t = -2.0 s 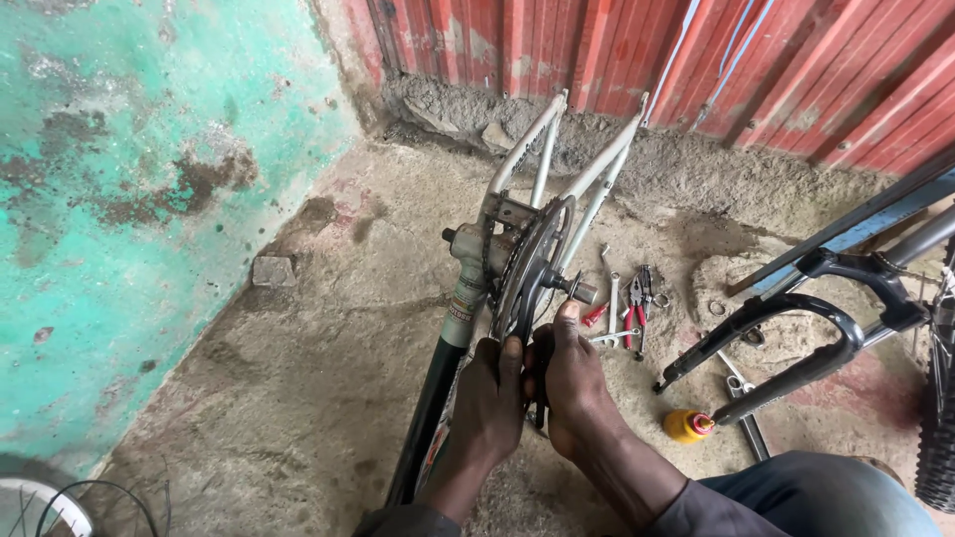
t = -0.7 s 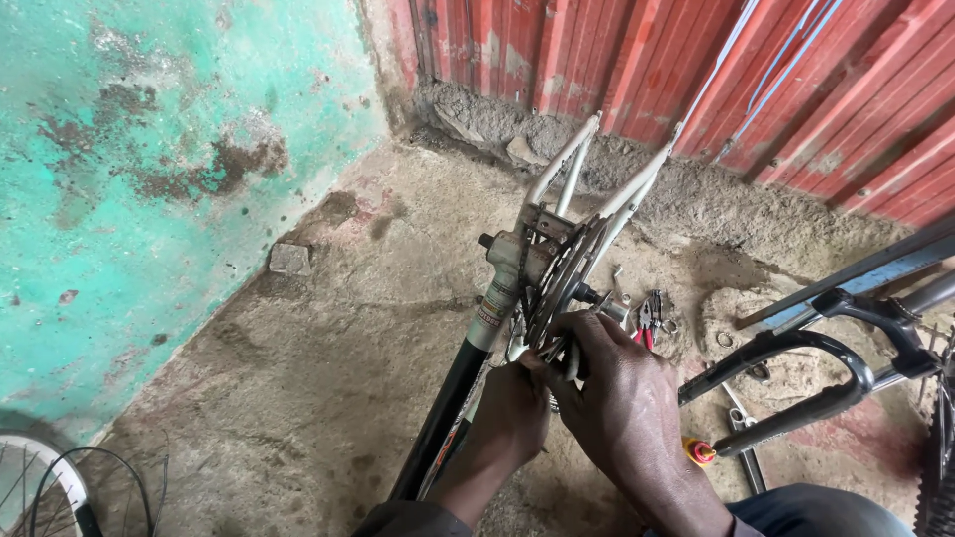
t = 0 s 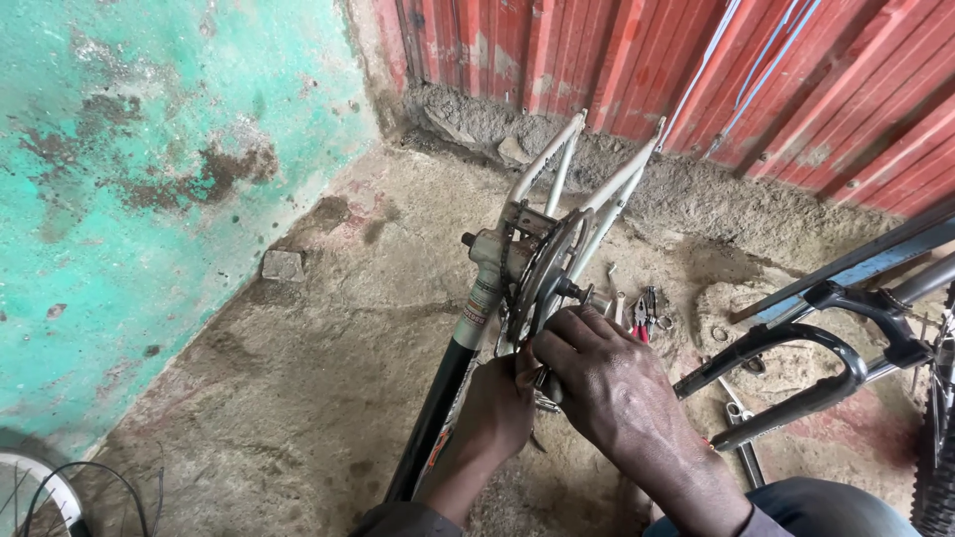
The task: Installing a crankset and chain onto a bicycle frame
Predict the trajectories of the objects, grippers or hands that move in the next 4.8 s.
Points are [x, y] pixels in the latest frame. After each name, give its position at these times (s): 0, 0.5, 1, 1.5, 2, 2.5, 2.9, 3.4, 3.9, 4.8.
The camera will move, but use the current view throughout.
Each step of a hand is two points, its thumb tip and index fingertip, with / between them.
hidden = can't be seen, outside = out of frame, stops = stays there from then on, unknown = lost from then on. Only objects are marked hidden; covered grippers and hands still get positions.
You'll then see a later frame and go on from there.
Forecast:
silver and black bicycle frame: [488, 274] [491, 278] [499, 286] [486, 279] [500, 279] [497, 278] [488, 272] [499, 279] [479, 274] [467, 264]
black crankset: [548, 282] [549, 284] [558, 294] [546, 285] [559, 288] [555, 288] [546, 283] [559, 288] [533, 281] [520, 274]
black-handled crank wrench: [575, 306] [585, 292] [590, 324] [573, 323] [604, 362] [612, 244] [559, 334] [574, 325] [579, 329] [551, 451]
left hand: [526, 369]/[532, 394] [539, 349]/[529, 408] [548, 359]/[553, 411] [530, 346]/[537, 397] [544, 356]/[534, 410] [534, 344]/[538, 406] [525, 339]/[528, 399] [543, 348]/[535, 410] [514, 342]/[523, 398] [502, 326]/[511, 388]
right hand: [540, 373]/[544, 368] [562, 292]/[580, 282] [583, 324]/[569, 320] [565, 337]/[546, 379] [601, 316]/[598, 335] [644, 298]/[649, 247] [621, 317]/[576, 310] [598, 319]/[570, 346] [614, 326]/[602, 323] [549, 294]/[551, 266]

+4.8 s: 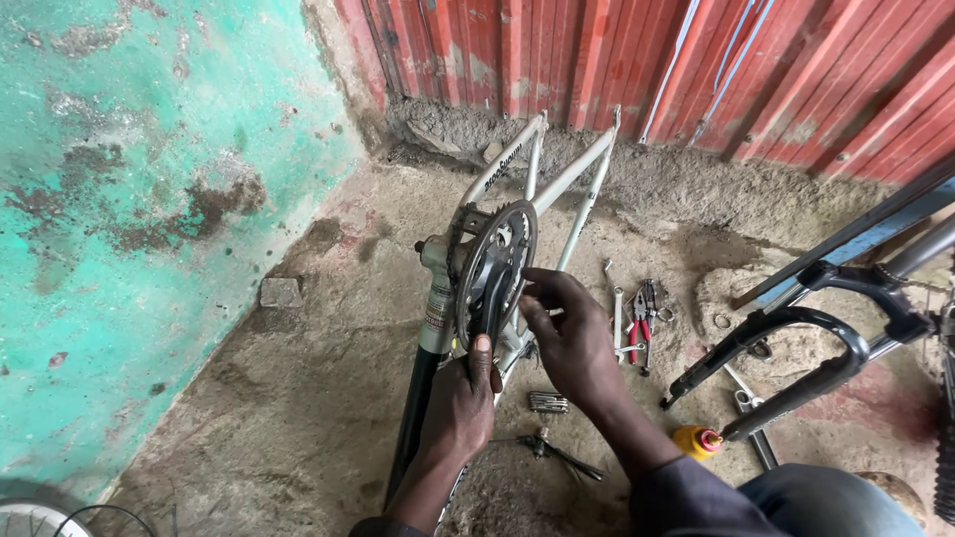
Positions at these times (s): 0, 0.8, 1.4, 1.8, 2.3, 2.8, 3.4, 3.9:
silver and black bicycle frame: [442, 279] [515, 304] [511, 309] [513, 310] [531, 315] stops
black crankset: [495, 283] [577, 317] [586, 321] [574, 318] [587, 327] stops
bicycle chain: [452, 251] [540, 273] [525, 277] [518, 283] [530, 289] stops
left hand: [481, 337]/[496, 399] [534, 391]/[494, 365] [504, 375]/[492, 381] [524, 369]/[496, 351] [539, 382]/[505, 362] [541, 384]/[504, 364] [533, 386]/[516, 371] [538, 388]/[521, 376]
right hand: [523, 302]/[525, 274] [634, 249]/[592, 273] [646, 248]/[567, 271] [617, 250]/[551, 271] [618, 258]/[573, 275] [619, 258]/[571, 274] [604, 254]/[582, 273] [603, 255]/[581, 273]

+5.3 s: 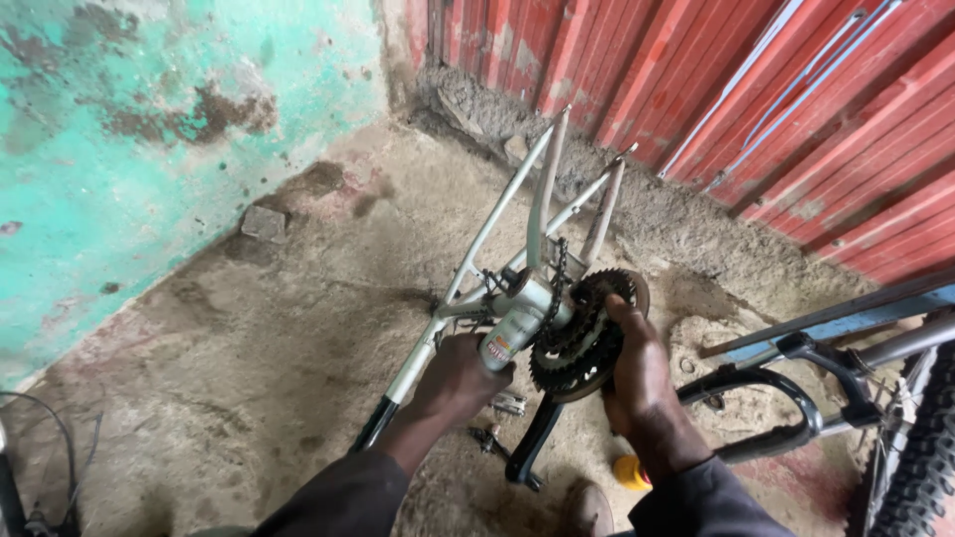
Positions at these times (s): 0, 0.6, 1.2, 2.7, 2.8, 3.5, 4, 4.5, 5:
silver and black bicycle frame: [518, 315] [468, 300] [482, 305] [480, 350] [481, 349] [479, 346] [476, 351] [477, 342] [489, 329]
black crankset: [586, 336] [530, 321] [554, 329] [539, 389] [539, 387] [551, 374] [546, 387] [547, 374] [562, 353]
bicycle chain: [558, 285] [447, 277] [467, 283] [467, 326] [468, 328] [480, 326] [486, 329] [531, 300] [561, 329]
left hand: [513, 377]/[498, 366] [468, 355]/[456, 345] [498, 366]/[491, 352] [482, 447]/[480, 434] [483, 446]/[479, 431] [532, 407]/[506, 396] [528, 409]/[505, 400] [529, 404]/[511, 398] [531, 386]/[535, 372]
right hand: [620, 295]/[605, 307] [571, 261]/[530, 269] [584, 307]/[572, 312] [566, 385]/[558, 393] [567, 384]/[560, 396] [576, 366]/[575, 385] [557, 355]/[568, 349] [587, 362]/[586, 363] [539, 376]/[544, 347]

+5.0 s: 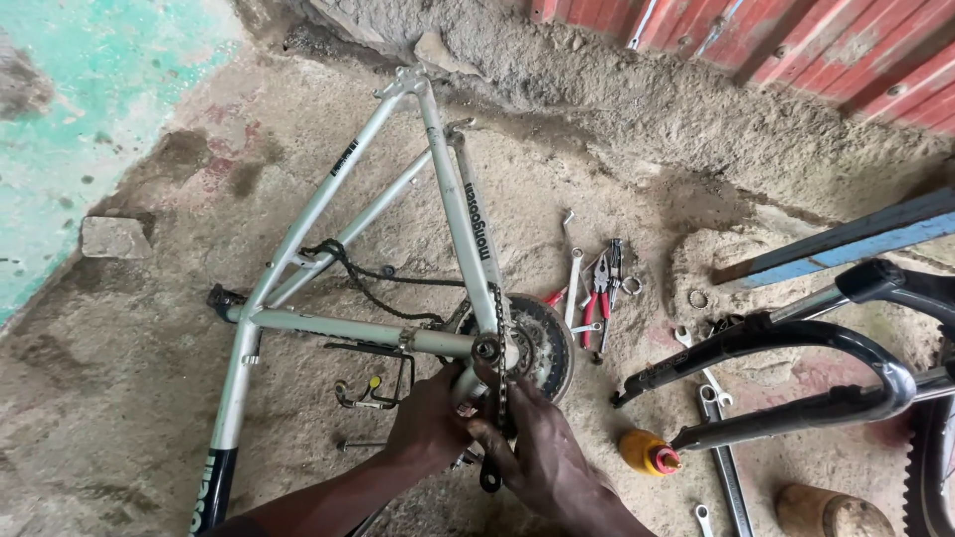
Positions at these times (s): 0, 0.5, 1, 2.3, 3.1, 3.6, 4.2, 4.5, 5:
silver and black bicycle frame: [407, 339] [406, 339] [383, 326] [98, 398] [161, 318] [105, 336] [161, 318] [171, 327] [223, 321]
black crankset: [519, 351] [517, 351] [494, 342] [207, 435] [145, 411] [160, 393] [185, 386] [192, 403] [246, 389]
bicycle chain: [498, 336] [491, 336] [437, 330] [28, 390] [116, 318] [54, 334] [115, 316] [137, 317] [188, 309]
left hand: [479, 411]/[485, 385] [478, 416]/[475, 400] [436, 383]/[438, 372] [139, 434]/[121, 431] [199, 368]/[191, 341] [166, 366]/[152, 401] [184, 371]/[178, 338] [208, 379]/[214, 334] [236, 374]/[246, 328]
right hand: [470, 426]/[477, 368] [459, 433]/[480, 362] [567, 351]/[573, 328] [150, 503]/[238, 429] outside/[145, 405] [119, 513]/[161, 399] [138, 515]/[176, 395] [143, 497]/[197, 397] [204, 464]/[270, 402]

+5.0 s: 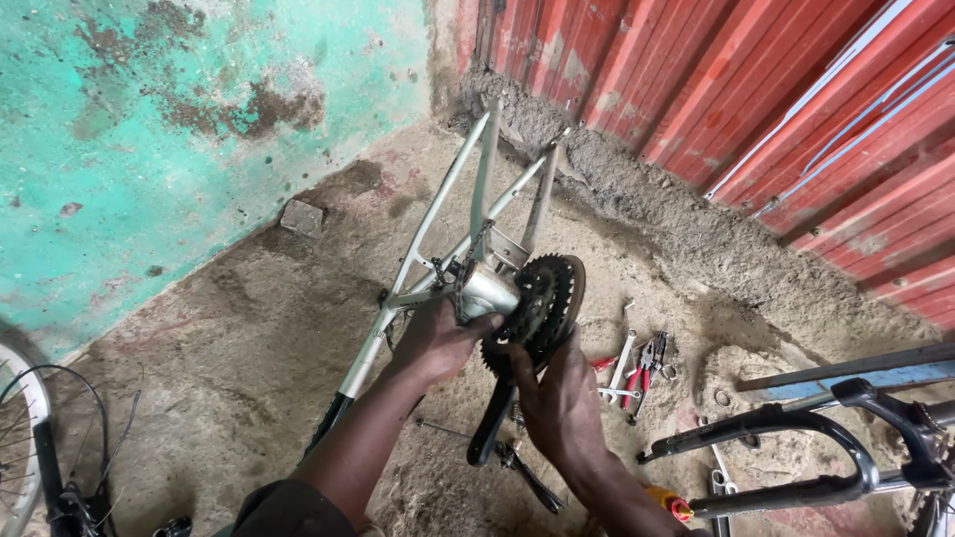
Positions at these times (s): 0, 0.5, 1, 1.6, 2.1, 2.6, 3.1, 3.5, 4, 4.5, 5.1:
silver and black bicycle frame: [477, 291] [447, 270] [428, 260] [418, 259] [430, 262] [504, 295] [500, 302] [525, 323] [497, 325] [508, 271] [447, 155]
black crankset: [537, 318] [506, 296] [486, 284] [482, 282] [485, 285] [576, 314] [581, 322] [599, 343] [562, 350] [571, 275] [510, 127]
bicycle chain: [463, 279] [426, 257] [406, 247] [392, 243] [407, 246] [489, 272] [489, 272] [526, 308] [520, 319] [502, 254] [423, 146]
left hand: [504, 316]/[464, 302] [475, 295]/[458, 294] [451, 285]/[432, 305] [440, 278]/[416, 284] [451, 282]/[433, 305] [529, 319]/[500, 331] [509, 376]/[486, 374] [514, 391]/[497, 400] [501, 387]/[485, 378] [509, 328]/[493, 328] [464, 225]/[460, 228]
right hand: [518, 343]/[535, 330] [449, 386]/[457, 394] [419, 416]/[451, 391] [434, 406]/[434, 465] [412, 423]/[436, 424] [575, 291]/[545, 321] [579, 292]/[546, 329] [646, 297]/[596, 314] [639, 281]/[654, 291] [643, 274]/[660, 285] [601, 292]/[620, 288]

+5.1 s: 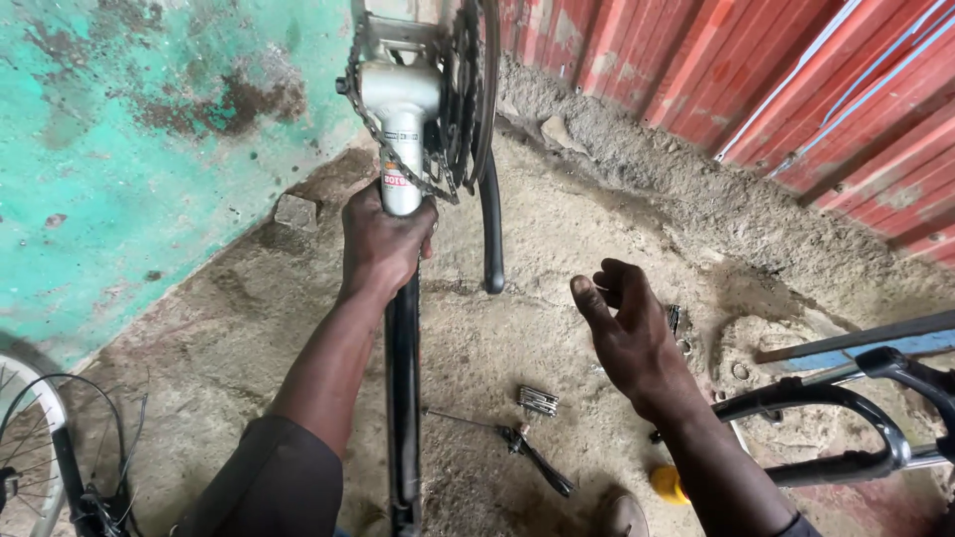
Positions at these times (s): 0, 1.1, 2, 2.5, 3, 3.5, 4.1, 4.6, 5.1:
silver and black bicycle frame: [400, 134] [389, 190] [406, 200] [392, 204] [398, 203] [399, 202] [420, 186] [426, 142] [494, 209]
black crankset: [467, 97] [435, 141] [456, 161] [442, 164] [446, 163] [446, 161] [471, 147] [501, 112] [571, 233]
bicycle chain: [373, 127] [361, 184] [376, 195] [366, 203] [369, 203] [375, 203] [398, 188] [400, 145] [473, 207]
left hand: [427, 210]/[424, 213] [432, 236]/[428, 243] [461, 239]/[428, 231] [448, 252]/[416, 279] [441, 252]/[429, 267] [444, 247]/[441, 272] [461, 248]/[449, 244] [462, 224]/[447, 222] [477, 291]/[465, 279]
right hand: [574, 274]/[603, 267] [528, 381]/[539, 357] [494, 401]/[506, 369] [481, 414]/[484, 382] [473, 421]/[482, 387] [472, 421]/[479, 388] [491, 409]/[492, 371] [501, 392]/[505, 354] [570, 266]/[531, 260]

